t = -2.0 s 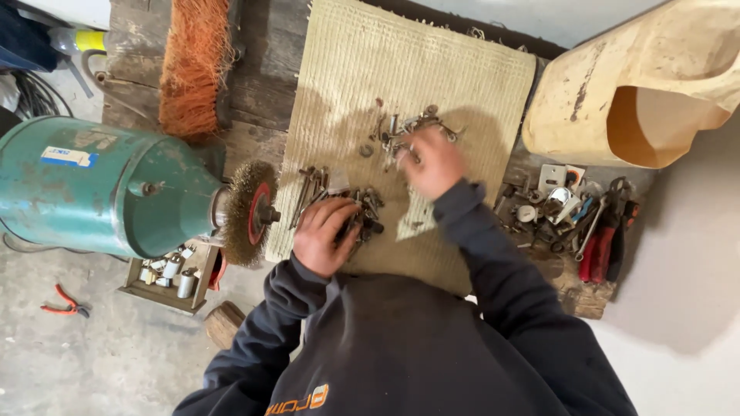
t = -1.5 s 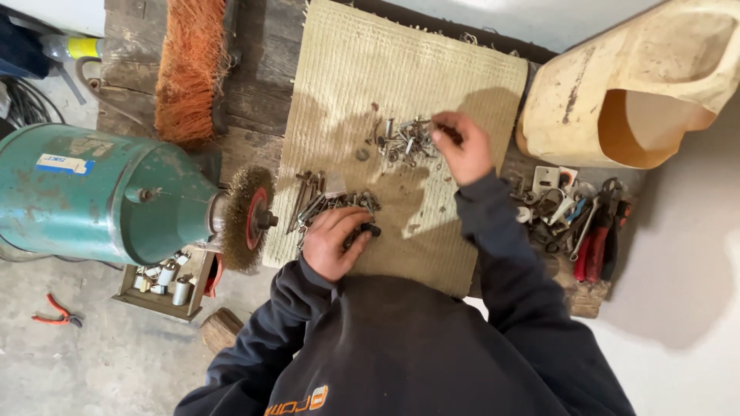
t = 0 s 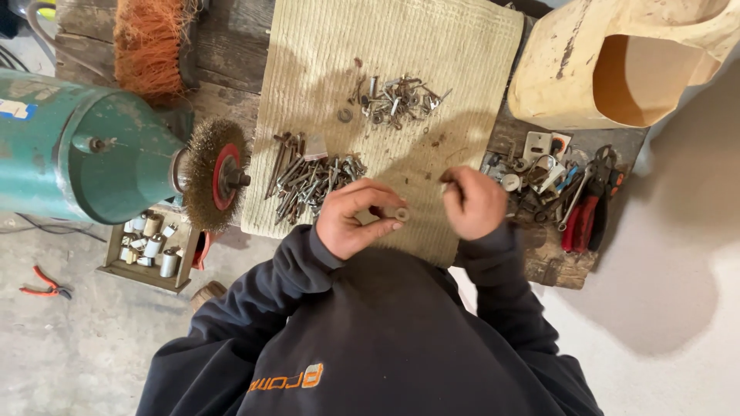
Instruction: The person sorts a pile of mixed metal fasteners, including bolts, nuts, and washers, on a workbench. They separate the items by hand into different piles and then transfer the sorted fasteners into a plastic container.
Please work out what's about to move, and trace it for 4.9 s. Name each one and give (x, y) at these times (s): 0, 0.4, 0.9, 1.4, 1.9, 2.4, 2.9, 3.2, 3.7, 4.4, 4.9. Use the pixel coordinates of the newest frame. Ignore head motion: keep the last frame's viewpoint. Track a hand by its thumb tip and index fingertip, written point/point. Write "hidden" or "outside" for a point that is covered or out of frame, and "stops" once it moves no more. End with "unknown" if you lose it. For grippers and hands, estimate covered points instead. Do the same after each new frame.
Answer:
black-headed fastener: (391, 213) (351, 198) (355, 200) (358, 199) stops
thin dark nail: hidden hidden hidden hidden hidden hidden hidden (402, 145) (402, 145) (406, 146) (383, 201)
left hand: (398, 227)/(399, 205) (325, 199)/(325, 181) (347, 217)/(350, 196) (372, 219)/(379, 197) (369, 218)/(374, 194) (327, 204)/(330, 191) (355, 209)/(356, 197) (383, 195)/(385, 167) (388, 215)/(391, 197) (309, 199)/(316, 181) (379, 210)/(380, 192)
right hand: (452, 185)/(445, 179) (449, 194)/(458, 194) (475, 185)/(479, 182) (439, 214)/(446, 192) (384, 218)/(387, 200) (445, 105)/(448, 96) (442, 117)/(446, 113) (418, 162)/(423, 159) (405, 205)/(399, 206) (410, 152)/(416, 150) (389, 216)/(395, 206)

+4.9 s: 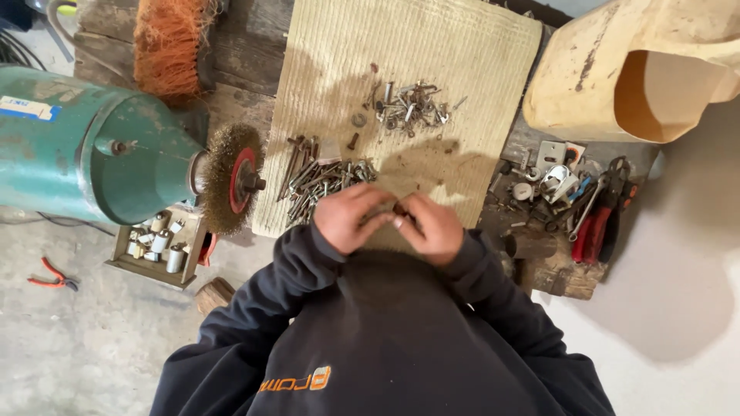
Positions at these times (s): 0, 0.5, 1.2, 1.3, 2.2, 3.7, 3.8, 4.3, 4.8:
left hand: (389, 216)/(390, 199) (408, 223)/(407, 207) (408, 236)/(407, 227) (406, 234)/(405, 226) (347, 189)/(347, 179) (403, 215)/(413, 198) (387, 212)/(392, 200) (335, 202)/(330, 192) (356, 209)/(359, 199)
right hand: (397, 222)/(403, 212) (440, 223)/(443, 220) (536, 203)/(556, 201) (532, 189)/(548, 188) (404, 190)/(408, 166) (418, 215)/(426, 208) (412, 209)/(418, 204) (446, 126)/(449, 112) (504, 183)/(512, 176)

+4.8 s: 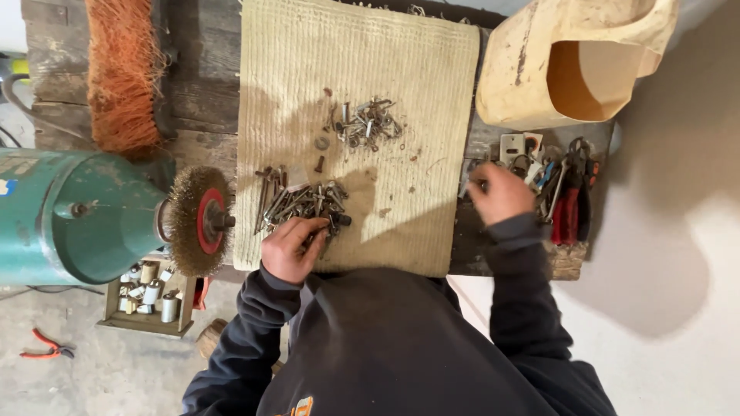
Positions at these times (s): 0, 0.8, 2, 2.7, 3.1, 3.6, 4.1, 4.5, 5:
left hand: (322, 231)/(324, 221) (349, 237)/(350, 231) (325, 178)/(319, 168) (318, 187)/(317, 181) (316, 220)/(310, 217) (307, 212)/(314, 202) (343, 210)/(345, 201) (320, 201)/(320, 192) (343, 181)/(339, 167)
right hand: (466, 182)/(473, 174) (390, 137)/(399, 129) (385, 142)/(395, 133) (355, 215)/(357, 207) (350, 233)/(348, 225) (387, 169)/(392, 160) (384, 158)/(385, 150) (358, 184)/(357, 176) (376, 135)/(381, 129)

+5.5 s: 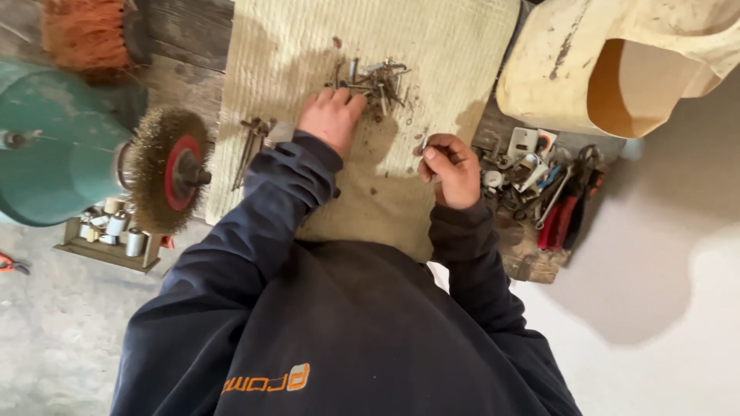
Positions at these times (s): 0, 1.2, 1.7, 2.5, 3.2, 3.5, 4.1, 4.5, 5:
flat grey washer: (321, 108) (321, 108) (321, 108) (321, 108) (337, 114) hidden hidden hidden hidden
thick silver pin: (353, 68) (353, 68) (353, 68) (353, 68) (353, 68) (353, 68) (353, 68) (380, 83) (415, 103)
left hand: (348, 115)/(356, 108) (280, 200)/(280, 186) (328, 163)/(328, 150) (280, 175)/(286, 160) (284, 181)/(286, 168) (294, 180)/(296, 168) (303, 186)/(305, 176) (294, 189)/(297, 179) (292, 186)/(296, 177)
right hand: (432, 148)/(427, 143) (369, 147)/(368, 133) (366, 106)/(372, 96) (358, 160)/(344, 156) (342, 124)/(348, 110) (437, 168)/(441, 158) (369, 90)/(371, 77) (350, 85)/(344, 74) (414, 108)/(418, 97)

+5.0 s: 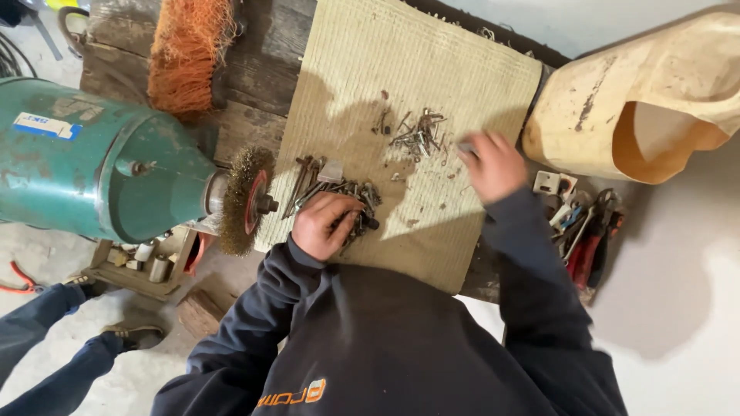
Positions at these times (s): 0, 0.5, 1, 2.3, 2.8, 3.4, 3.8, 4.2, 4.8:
left hand: (352, 212)/(357, 205) (387, 115)/(391, 98) (382, 153)/(387, 146) (451, 210)/(456, 208) (511, 223)/(526, 205) (397, 237)/(403, 219) (397, 235)/(406, 217) (393, 237)/(400, 217) (396, 186)/(401, 169)
right hand: (461, 153)/(465, 144) (476, 178)/(474, 167) (417, 119)/(420, 111) (476, 260)/(483, 253) (494, 265)/(499, 259) (427, 151)/(438, 141) (423, 139)/(434, 138) (404, 136)/(414, 129) (440, 165)/(447, 157)

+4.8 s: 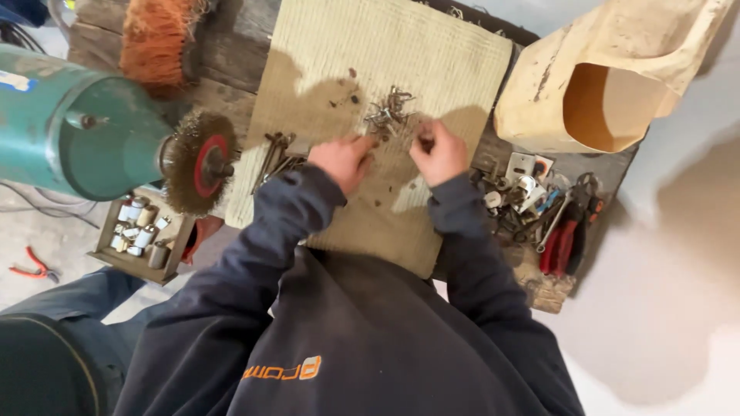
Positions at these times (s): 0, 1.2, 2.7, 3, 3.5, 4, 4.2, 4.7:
left hand: (370, 159)/(375, 143) (399, 123)/(413, 115) (340, 172)/(344, 160) (364, 197)/(365, 186) (363, 203)/(361, 191) (382, 178)/(381, 165) (402, 184)/(412, 166) (353, 169)/(363, 159)
right hand: (415, 140)/(422, 131) (430, 174)/(431, 171) (501, 192)/(510, 182) (426, 142)/(429, 129) (402, 117)/(407, 105) (428, 137)/(426, 128) (407, 189)/(404, 185) (410, 130)/(416, 125)

